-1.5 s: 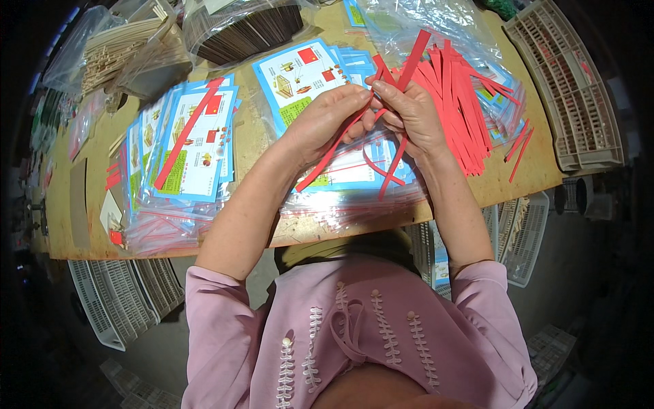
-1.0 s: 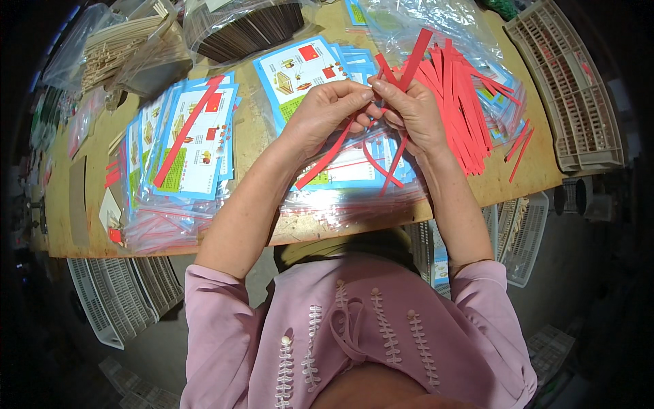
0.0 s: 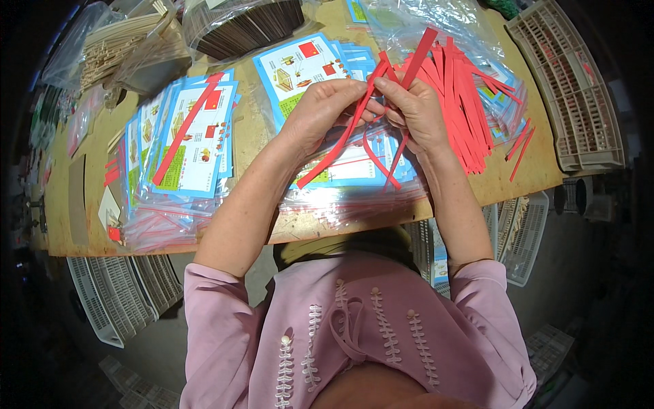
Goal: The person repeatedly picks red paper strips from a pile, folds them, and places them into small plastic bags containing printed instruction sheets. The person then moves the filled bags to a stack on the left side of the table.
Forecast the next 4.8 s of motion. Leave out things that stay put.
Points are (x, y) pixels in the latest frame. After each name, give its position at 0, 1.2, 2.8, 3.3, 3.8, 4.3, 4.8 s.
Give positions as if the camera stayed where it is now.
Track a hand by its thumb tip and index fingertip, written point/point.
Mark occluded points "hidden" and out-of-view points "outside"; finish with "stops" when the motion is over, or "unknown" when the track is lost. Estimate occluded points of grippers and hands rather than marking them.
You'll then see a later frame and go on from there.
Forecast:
bunch of red paper strips: (376, 108) (353, 107) (317, 81) (347, 100) (358, 122) (451, 141) (405, 165)
left hand: (364, 85)/(376, 95) (358, 77)/(366, 88) (329, 38)/(356, 47) (368, 66)/(381, 78) (384, 113)/(388, 134) (347, 138)/(341, 122) (318, 141)/(314, 141)
right hand: (381, 79)/(375, 80) (396, 70)/(377, 75) (381, 61)/(365, 63) (363, 62)/(356, 48) (380, 86)/(353, 95) (449, 128)/(441, 112) (394, 140)/(394, 114)

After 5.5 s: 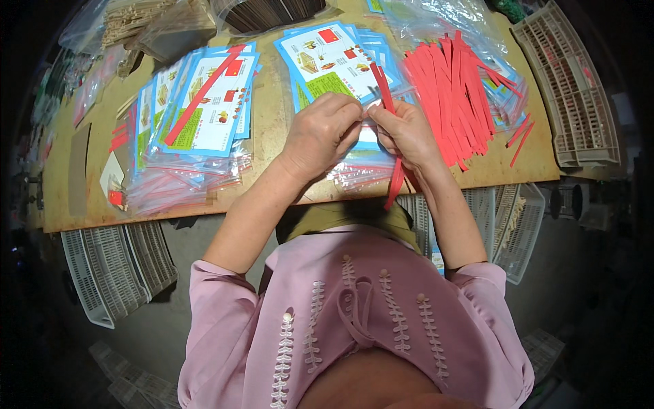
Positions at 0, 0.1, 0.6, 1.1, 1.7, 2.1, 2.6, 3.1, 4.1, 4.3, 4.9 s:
bunch of red paper strips: (393, 128) (394, 128) (396, 126) (371, 117) (374, 115) (370, 112) (375, 125) (339, 71) (222, 92) (189, 89) (180, 106)
plastic bag with instruction sheet: (331, 74) (329, 74) (327, 72) (325, 71) (325, 69) (321, 71) (329, 73) (320, 70) (225, 110) (189, 104) (188, 108)
left hand: (358, 122)/(356, 114) (359, 120)/(354, 111) (336, 100)/(333, 98) (336, 96)/(336, 95) (340, 102)/(345, 88) (346, 117)/(347, 106) (343, 115)/(346, 101) (351, 111)/(355, 101) (172, 164)/(177, 148) (170, 176)/(173, 159) (353, 73)/(367, 64)
right hand: (369, 109)/(368, 117) (369, 107)/(366, 115) (369, 104)/(369, 113) (364, 107)/(364, 102) (361, 99)/(362, 92) (367, 112)/(367, 100) (419, 158)/(404, 150) (367, 111)/(350, 91) (399, 147)/(389, 140) (406, 148)/(396, 141) (433, 96)/(457, 90)

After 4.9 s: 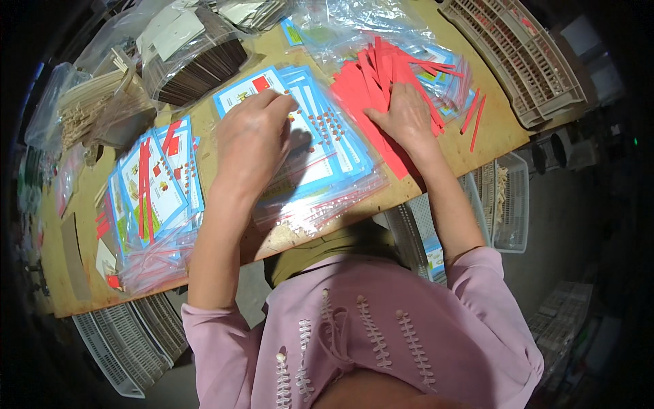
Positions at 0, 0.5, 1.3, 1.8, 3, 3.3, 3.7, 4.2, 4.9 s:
bunch of red paper strips: hidden (404, 106) (370, 86) (324, 112) (341, 123) (336, 124) (337, 130) (330, 129) (333, 125)
left hand: (278, 124)/(288, 111) (299, 133)/(297, 133) (324, 117)/(329, 111) (318, 110)/(319, 114) (320, 108)/(320, 103) (322, 111)/(329, 106) (322, 110)/(323, 111) (316, 106)/(319, 113) (324, 115)/(325, 115)
right hand: (373, 111)/(396, 96) (389, 102)/(403, 101) (376, 92)/(371, 90) (333, 113)/(321, 120) (334, 121)/(330, 118) (336, 120)/(332, 120) (334, 121)/(328, 130) (335, 119)/(322, 125) (335, 122)/(323, 133)

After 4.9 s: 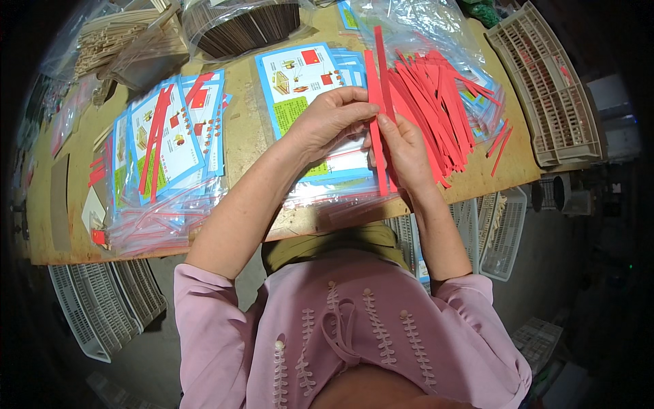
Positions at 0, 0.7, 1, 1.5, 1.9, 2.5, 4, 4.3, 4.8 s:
bunch of red paper strips: (380, 117) (367, 112) (372, 114) (370, 121) (381, 125) (429, 145) (392, 165) (371, 155) (362, 156)
left hand: (375, 104)/(375, 105) (359, 90)/(359, 92) (372, 99)/(372, 104) (373, 107)/(373, 107) (380, 114)/(382, 112) (319, 154)/(319, 143) (314, 136)/(319, 128) (322, 139)/(325, 133) (318, 121)/(323, 110)
right hand: (382, 115)/(365, 122) (372, 125)/(356, 135) (373, 128)/(360, 141) (372, 122)/(359, 126) (383, 123)/(371, 125) (426, 143)/(431, 114) (388, 150)/(381, 140) (377, 176)/(361, 150) (361, 172)/(344, 148)

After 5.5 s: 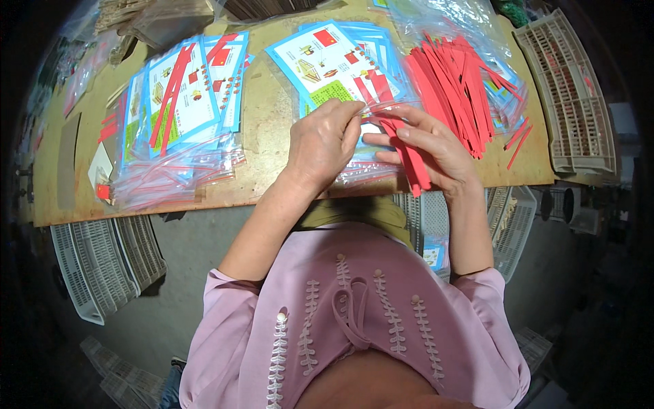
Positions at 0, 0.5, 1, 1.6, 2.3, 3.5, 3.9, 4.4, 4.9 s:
bunch of red paper strips: (392, 133) (379, 118) (378, 117) (384, 120) (376, 114) (348, 77) (349, 77) (349, 78) (344, 73)
left hand: (356, 117)/(359, 106) (353, 126)/(363, 114) (356, 122)/(358, 113) (351, 123)/(353, 118) (362, 124)/(368, 118) (350, 110)/(352, 105) stops
right hand: (399, 129)/(380, 114) (397, 134)/(375, 117) (420, 171)/(407, 147) (434, 157)/(410, 137) (405, 159)/(387, 146) (393, 158)/(380, 133) (380, 154)/(369, 128) (391, 177)/(383, 153) (399, 165)/(392, 142)

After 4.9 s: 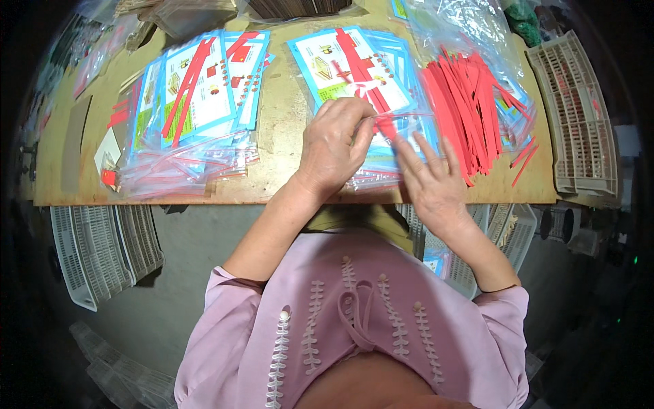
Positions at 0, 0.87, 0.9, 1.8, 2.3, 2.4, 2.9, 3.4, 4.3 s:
bunch of red paper strips: (364, 82) (352, 77) (353, 76) (199, 77) stops
plastic bag with instruction sheet: (349, 80) (344, 78) (344, 76) (207, 84) stops
bunch of red paper strips: hidden hidden hidden hidden (473, 107) (474, 109) (490, 100) (430, 96) (396, 98)
left hand: (368, 123)/(369, 116) (346, 104)/(350, 99) (341, 100)/(345, 96) (278, 126)/(295, 102) (402, 131)/(399, 129) (398, 133)/(396, 130) (407, 112)/(413, 107) (412, 88)/(418, 86) (399, 79)/(397, 84)
right hand: (409, 176)/(404, 153) (396, 169)/(387, 155) (402, 171)/(394, 157) (409, 155)/(413, 144) (464, 106)/(474, 110) (471, 108)/(476, 112) (495, 100)/(487, 101) (436, 85)/(430, 88) (402, 92)/(392, 104)

